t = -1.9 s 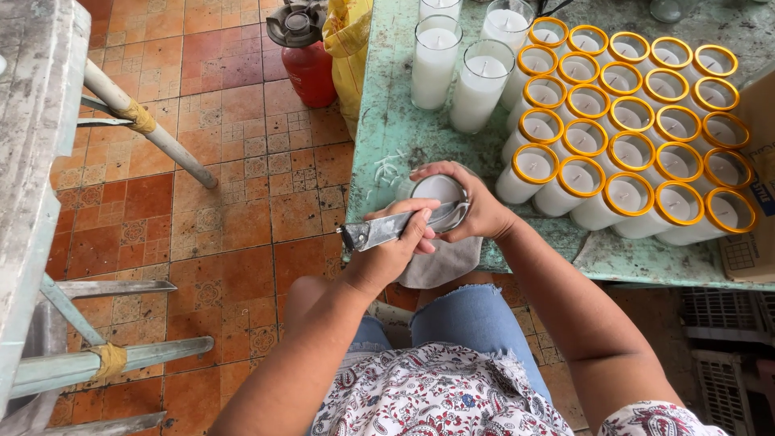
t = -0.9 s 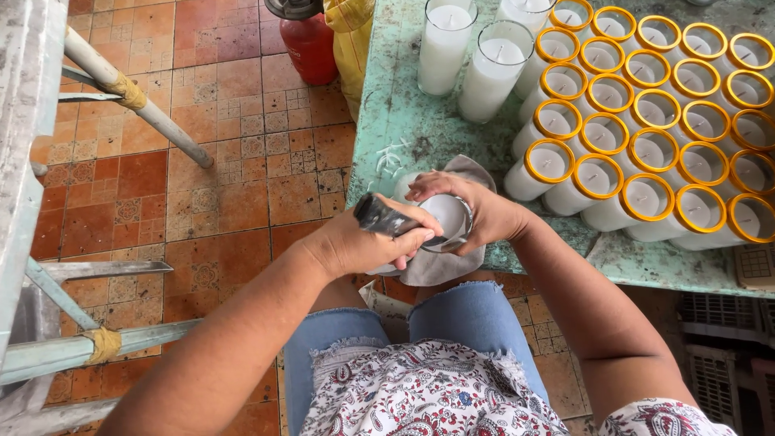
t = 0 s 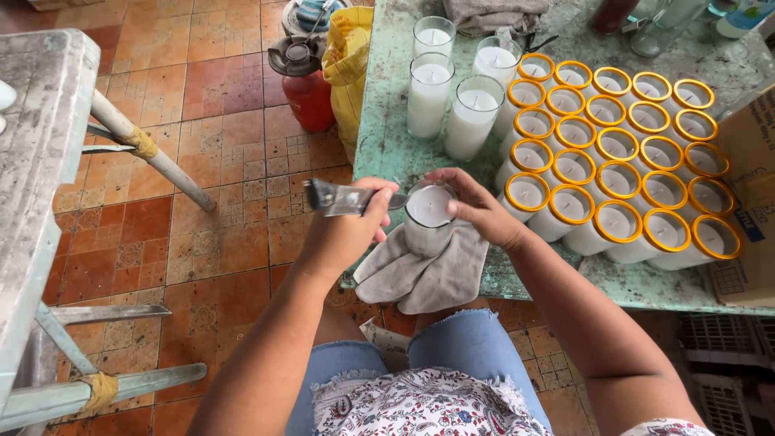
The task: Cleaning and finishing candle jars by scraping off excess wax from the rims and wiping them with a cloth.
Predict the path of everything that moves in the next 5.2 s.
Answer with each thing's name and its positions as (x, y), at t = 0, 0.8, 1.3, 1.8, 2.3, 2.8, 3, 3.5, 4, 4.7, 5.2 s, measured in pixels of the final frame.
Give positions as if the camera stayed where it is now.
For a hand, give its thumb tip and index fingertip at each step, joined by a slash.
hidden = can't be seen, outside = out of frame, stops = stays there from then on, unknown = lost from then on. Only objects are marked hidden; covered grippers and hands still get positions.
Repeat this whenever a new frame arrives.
glass jar with white candle: (429, 220) (427, 222) (427, 222) (427, 222) (429, 214) (439, 254) (428, 251) (417, 243) stops
knife with black handle: (351, 200) (350, 195) (284, 212) (284, 230) (342, 287) (331, 291) (327, 296) (339, 300) (349, 300) (348, 296) (350, 291)
thin white wax strip: (441, 223) (433, 205) (405, 169) hidden hidden hidden hidden hidden hidden hidden hidden
left hand: (387, 194)/(391, 190) (383, 188)/(391, 186) (310, 190)/(324, 182) (304, 207)/(321, 197) (364, 274)/(367, 264) (347, 273)/(353, 264) (343, 284)/(347, 274) (362, 279)/(364, 270) (366, 274)/(372, 267) stops
right hand: (444, 206)/(428, 175) (433, 196)/(431, 192) (415, 154)/(415, 148) (456, 156)/(468, 124) (410, 232)/(445, 170) (448, 284)/(400, 248) (446, 273)/(394, 242) (430, 273)/(386, 238) (433, 263)/(387, 237) (430, 264)/(387, 236) (430, 273)/(382, 240)

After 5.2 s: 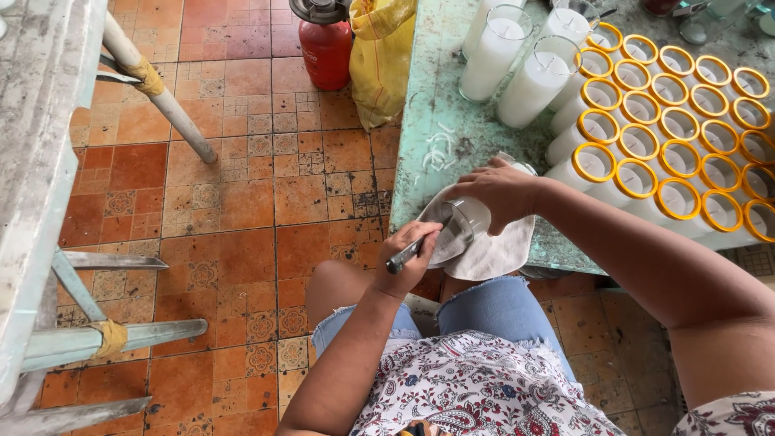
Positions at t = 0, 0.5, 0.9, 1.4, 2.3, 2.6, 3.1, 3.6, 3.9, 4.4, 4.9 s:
glass jar with white candle: (483, 203) (495, 208) (503, 206) (499, 211) (499, 214) (499, 214) (494, 191) (515, 180) (532, 215) (539, 206) (520, 200)
knife with black handle: (415, 247) (406, 246) (423, 248) (415, 247) (410, 244) (408, 243) (391, 205) (380, 165) (366, 181) (374, 197) (410, 205)
left hand: (436, 231)/(443, 226) (435, 236)/(440, 233) (445, 238)/(450, 234) (443, 239)/(448, 237) (441, 236)/(445, 233) (438, 235)/(442, 232) (410, 193)/(412, 189) (404, 147)/(405, 142) (396, 184)/(392, 174) (401, 191)/(403, 186) (417, 188)/(426, 177)
right hand: (494, 236)/(443, 199) (495, 246)/(452, 202) (497, 245)/(455, 202) (500, 245)/(456, 205) (500, 245)/(456, 204) (500, 247)/(457, 206) (485, 224)/(460, 172) (489, 160)/(481, 155) (512, 245)/(485, 180) (523, 244)/(521, 166) (494, 230)/(527, 165)

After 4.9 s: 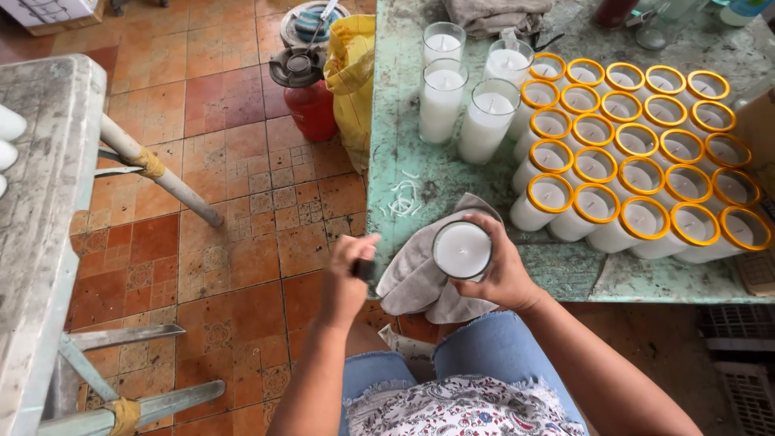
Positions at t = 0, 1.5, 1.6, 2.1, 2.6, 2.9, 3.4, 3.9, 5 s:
glass jar with white candle: (464, 253) (446, 264) stops
knife with black handle: (364, 268) (361, 339) (362, 342) (366, 341) (366, 342) (362, 330) (360, 325) (296, 333) (359, 338)
left hand: (370, 250)/(377, 239) (386, 328)/(389, 318) (388, 328)/(390, 318) (391, 327)/(392, 321) (393, 321)/(394, 321) (382, 312)/(389, 313) (374, 306)/(387, 311) (307, 308)/(315, 301) (383, 322)/(392, 319)
right hand: (450, 282)/(470, 215) (452, 298)/(399, 275) (452, 298)/(397, 274) (453, 299)/(398, 272) (453, 300)/(396, 272) (455, 301)/(401, 271) (453, 301)/(399, 272) stops

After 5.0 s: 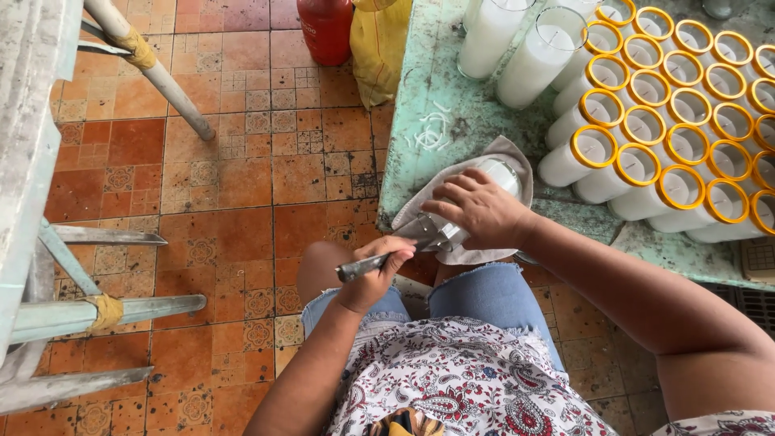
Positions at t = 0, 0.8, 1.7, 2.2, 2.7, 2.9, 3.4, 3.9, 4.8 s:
knife with black handle: (383, 259) (376, 246) (378, 253) (380, 264) (357, 227) (336, 211) (304, 225) (348, 318) (266, 278)
left hand: (411, 247)/(419, 246) (404, 237)/(408, 242) (416, 238)/(418, 236) (418, 239)/(419, 235) (374, 210)/(385, 222) (362, 201)/(367, 208) (341, 206)/(344, 208) (353, 345)/(335, 342) (279, 287)/(262, 302)
right hand: (468, 244)/(423, 204) (469, 244)/(424, 204) (469, 241)/(423, 204) (469, 240)/(422, 201) (468, 241)/(421, 204) (467, 240)/(422, 202) (474, 241)/(422, 201) (467, 230)/(431, 179) (466, 230)/(433, 179)

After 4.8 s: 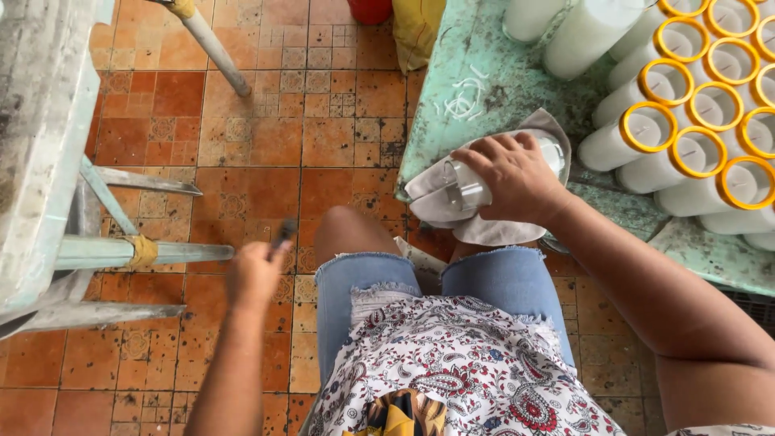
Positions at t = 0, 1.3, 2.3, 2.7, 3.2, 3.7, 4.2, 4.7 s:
glass jar with white candle: (501, 173) (520, 164) (507, 149) (513, 150) (515, 151) (487, 152) stops
knife with black handle: (280, 240) (418, 137) (549, 77) outside (402, 86) (517, 107) (514, 91) (509, 68)
left hand: (291, 249)/(275, 262) (467, 141)/(471, 127) (547, 111)/(524, 84) (491, 59)/(491, 58) (451, 88)/(452, 89) (519, 120)/(500, 111) (506, 120)/(478, 112) (516, 105)/(491, 120)
right hand: (484, 211)/(453, 153) (486, 191)/(541, 126) (493, 181)/(507, 113) (500, 190)/(518, 102) (495, 183)/(529, 109) (475, 185)/(495, 110) stops

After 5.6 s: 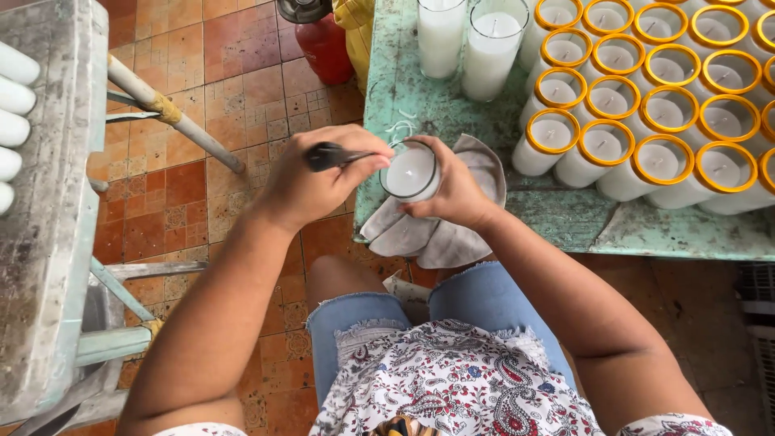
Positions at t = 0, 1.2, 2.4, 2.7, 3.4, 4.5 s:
glass jar with white candle: (413, 177) (447, 190) (450, 181) (453, 181) (454, 189) (433, 179)
knife with black handle: (341, 156) (294, 150) (318, 198) (380, 215) (421, 233) (386, 196)
left hand: (387, 155)/(388, 155) (329, 142)/(337, 143) (331, 184)/(342, 171) (405, 189)/(411, 168) (435, 205)/(445, 189) (410, 176)/(423, 171)
right hand: (400, 213)/(410, 137) (440, 218)/(460, 144) (425, 216)/(450, 141) (418, 197)/(482, 152) (421, 201)/(480, 161) (428, 213)/(426, 142)

